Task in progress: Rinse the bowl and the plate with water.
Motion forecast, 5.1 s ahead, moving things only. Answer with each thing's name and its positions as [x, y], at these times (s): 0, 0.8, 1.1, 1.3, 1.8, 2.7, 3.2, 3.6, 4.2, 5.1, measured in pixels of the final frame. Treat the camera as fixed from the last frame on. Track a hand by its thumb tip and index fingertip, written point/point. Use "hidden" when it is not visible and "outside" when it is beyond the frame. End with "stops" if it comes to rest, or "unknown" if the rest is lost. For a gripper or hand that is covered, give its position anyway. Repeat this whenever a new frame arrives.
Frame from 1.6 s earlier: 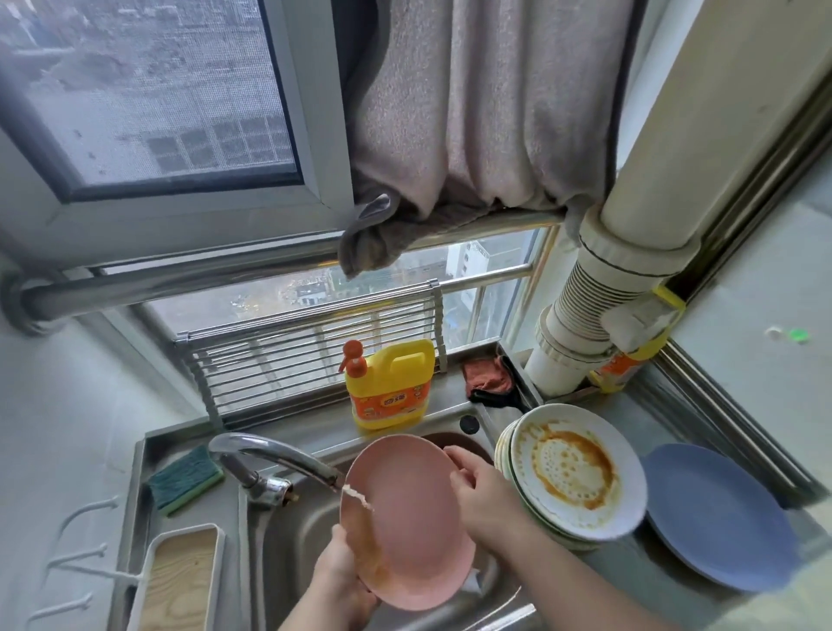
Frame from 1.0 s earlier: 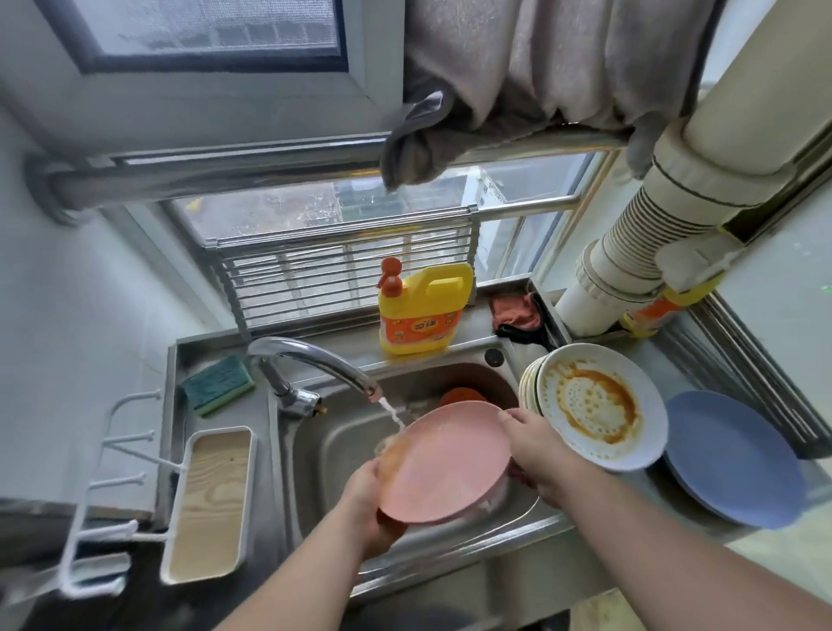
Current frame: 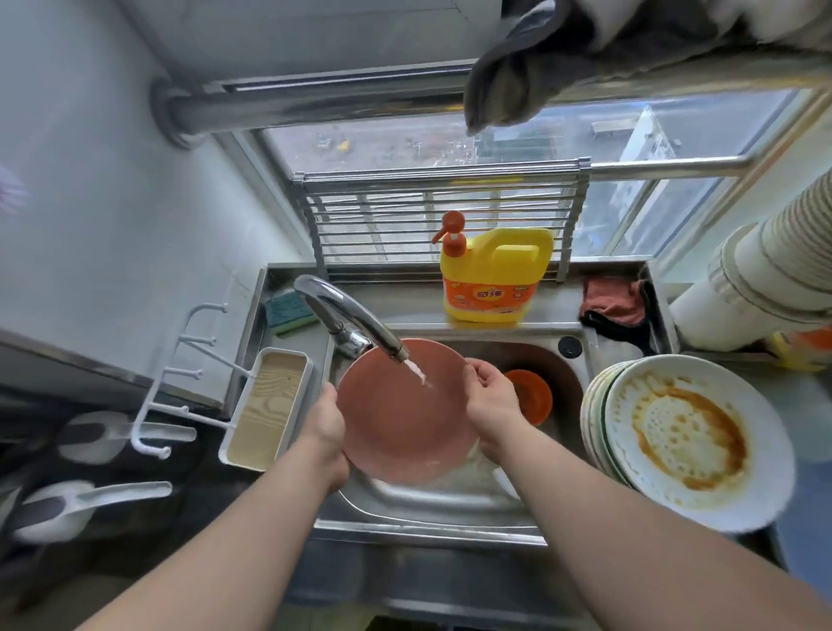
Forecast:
pink plate: [407, 411] [486, 415] [439, 432] [415, 436] [432, 439] [476, 389] [449, 428] [409, 420] [473, 409] [413, 424]
left hand: [326, 385]/[374, 394] [399, 390]/[455, 409] [362, 378]/[408, 406] [370, 385]/[387, 400] [385, 406]/[402, 410] [393, 386]/[434, 395] [381, 395]/[407, 415] [339, 397]/[359, 387] [441, 427]/[454, 433] [352, 424]/[376, 446]
right hand: [466, 364]/[454, 369] [534, 352]/[517, 370] [484, 405]/[480, 407] [451, 423]/[447, 431] [486, 417]/[472, 435] [532, 336]/[510, 342] [514, 404]/[500, 408] [462, 402]/[454, 395] [524, 370]/[526, 369] [478, 383]/[465, 393]

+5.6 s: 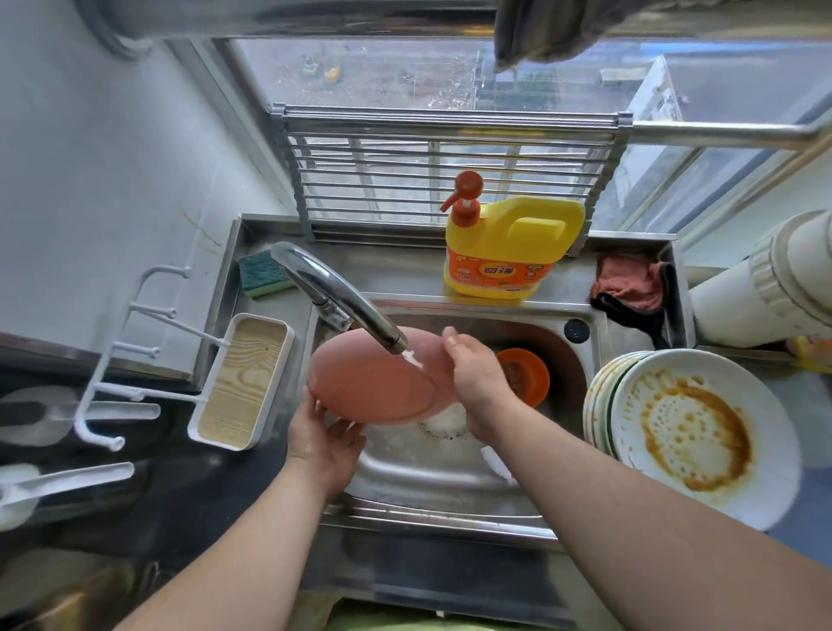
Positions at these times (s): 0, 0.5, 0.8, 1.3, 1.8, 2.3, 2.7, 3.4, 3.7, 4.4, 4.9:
pink plate: [383, 376] [478, 384] [459, 396] [405, 380] [409, 406] [463, 378] [443, 395] [459, 454] [466, 455] [806, 513] outside
left hand: [316, 382]/[343, 384] [432, 352]/[447, 350] [407, 368]/[419, 359] [357, 408]/[366, 409] [360, 422]/[378, 418] [390, 344]/[414, 356] [374, 383]/[397, 378] [394, 439]/[406, 475] [399, 454]/[413, 471] [804, 500]/[772, 471] [801, 536]/[777, 501]
right hand: [444, 331]/[431, 348] [554, 395]/[516, 398] [510, 411]/[494, 412] [460, 329]/[442, 345] [462, 376]/[447, 378] [542, 410]/[524, 394] [541, 394]/[503, 396] [530, 464]/[529, 447] [550, 478]/[529, 459] outside outside

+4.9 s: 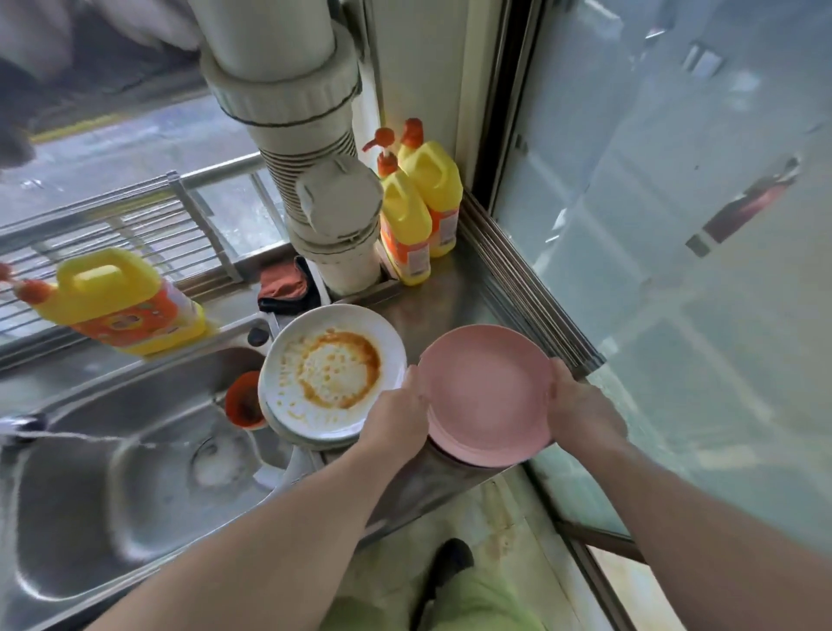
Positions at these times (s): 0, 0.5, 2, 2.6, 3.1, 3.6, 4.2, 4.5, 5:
white plate: [334, 371] [330, 372] [57, 487] [126, 443] [141, 467] [73, 473] [86, 438] [113, 430] [145, 441]
left hand: [409, 398]/[407, 383] [261, 379]/[253, 376] outside [69, 484]/[96, 487] [60, 486]/[81, 479] outside [29, 482]/[48, 483] [76, 469]/[92, 460] [89, 463]/[116, 466]
right hand: [560, 387]/[555, 377] [395, 363]/[402, 356] [160, 465]/[166, 456] [159, 384]/[176, 395] [228, 433]/[210, 450] [176, 453]/[169, 454] [134, 390]/[150, 401] [129, 383]/[146, 388] [176, 376]/[188, 389]

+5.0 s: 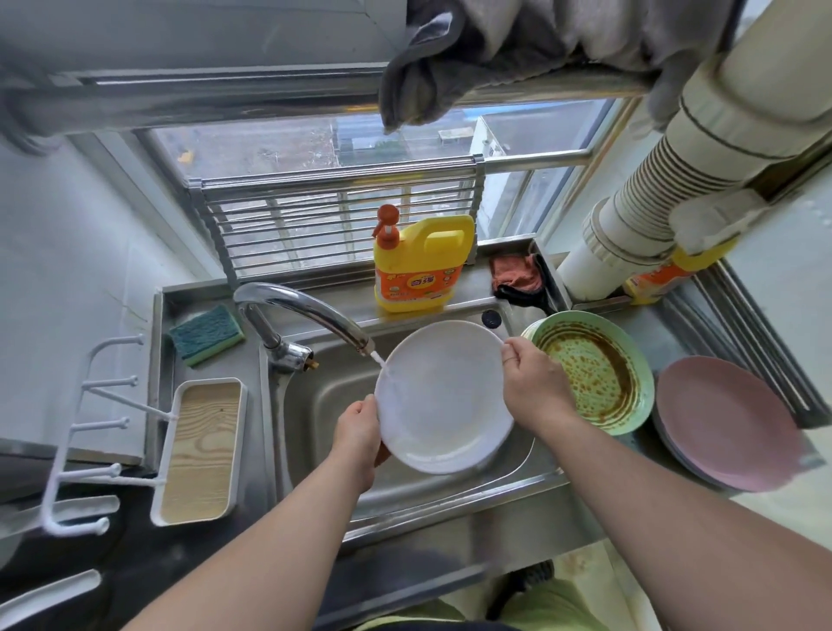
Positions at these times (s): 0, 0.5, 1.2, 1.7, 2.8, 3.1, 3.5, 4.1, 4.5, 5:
white plate: [445, 396] [404, 408] [358, 387] [406, 361] [374, 424] [369, 428] [419, 389] [390, 337] [351, 372] [378, 416]
left hand: [371, 403]/[388, 411] [332, 385]/[343, 390] [280, 392]/[288, 395] [339, 381]/[344, 382] [300, 391]/[302, 404] [287, 416]/[297, 418] [352, 399]/[360, 391] [317, 332]/[317, 333] [284, 334]/[286, 338] [305, 387]/[307, 392]
right hand: [509, 344]/[502, 358] [474, 385]/[465, 390] [421, 355]/[417, 345] [453, 319]/[454, 312] [437, 413]/[433, 411] [429, 396]/[430, 409] [463, 329]/[461, 340] [458, 320]/[456, 331] [408, 362]/[402, 361] [429, 397]/[420, 388]

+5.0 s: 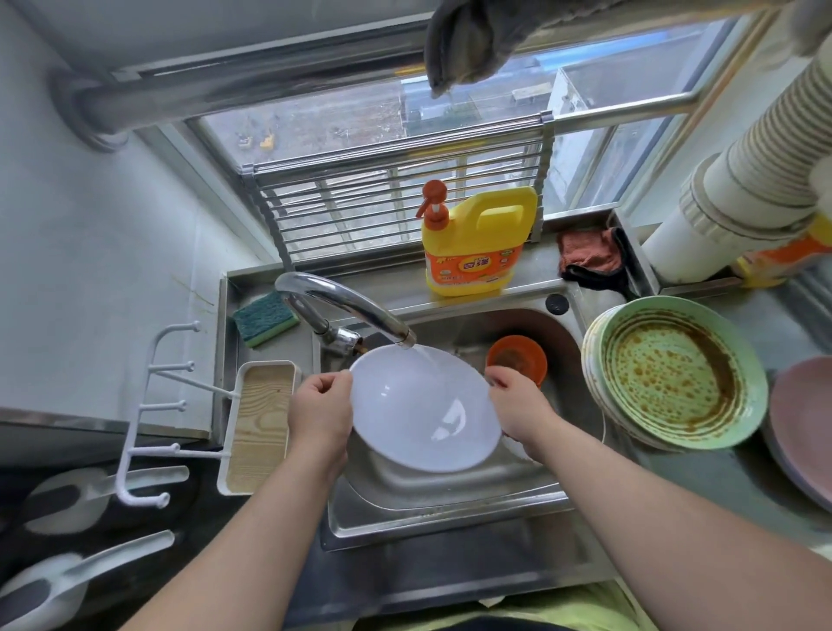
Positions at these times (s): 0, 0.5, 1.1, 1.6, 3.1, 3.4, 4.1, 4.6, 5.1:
white plate: [425, 407] [472, 383] [470, 382] [425, 407] [427, 369] [400, 392] [481, 377] [427, 377] [409, 409]
left hand: [351, 375]/[353, 379] [397, 378]/[406, 380] [402, 403]/[425, 430] [356, 420]/[388, 436] [363, 381]/[387, 383] [384, 441]/[387, 443] [408, 366]/[423, 377] [354, 361]/[387, 385] [352, 439]/[367, 399]
right hand: [482, 390]/[472, 379] [546, 342]/[531, 344] [525, 346]/[526, 355] [467, 372]/[466, 381] [492, 353]/[478, 352] [439, 332]/[440, 344] [555, 385]/[548, 397] [511, 357]/[488, 369] [472, 411]/[468, 393]

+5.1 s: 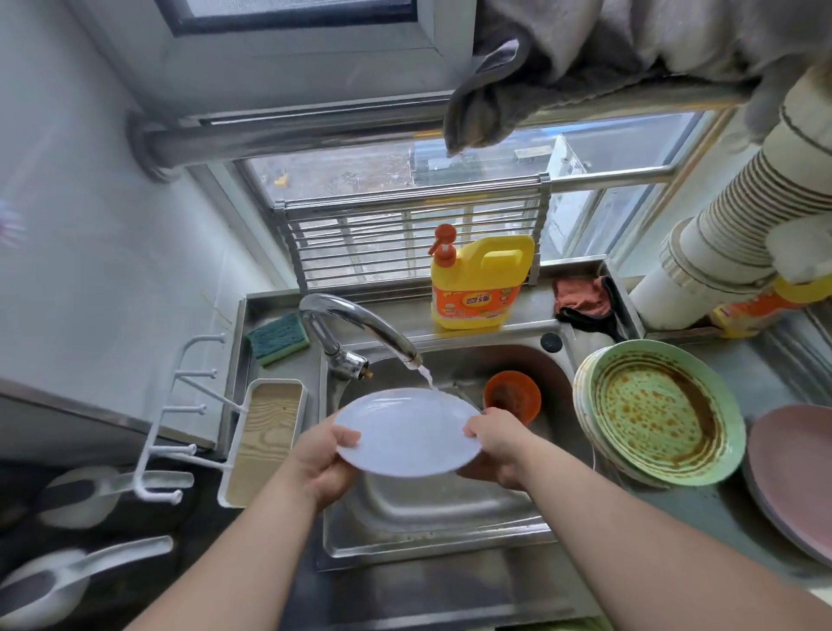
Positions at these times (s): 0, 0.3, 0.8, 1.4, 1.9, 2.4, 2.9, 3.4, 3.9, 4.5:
white plate: [408, 432] [429, 414] [481, 427] [486, 445] [731, 449] [812, 487] stops
light green plate: [666, 412] [666, 412] [666, 412] [666, 412] [666, 412] [666, 412] [666, 412] [667, 412] [579, 412] [402, 431]
left hand: [354, 457]/[370, 420] [361, 403]/[379, 399] [428, 438]/[449, 439] [458, 470]/[467, 472] [690, 417]/[690, 436] [791, 479]/[768, 436] [692, 412]/[691, 400] [595, 414]/[587, 413] [513, 417]/[522, 418] [347, 408]/[348, 407]
right hand: [468, 437]/[465, 420] [489, 379]/[474, 383] [548, 392]/[531, 398] [561, 405]/[548, 411] outside outside outside [749, 413]/[742, 410] [662, 391]/[650, 375] [470, 434]/[460, 442]

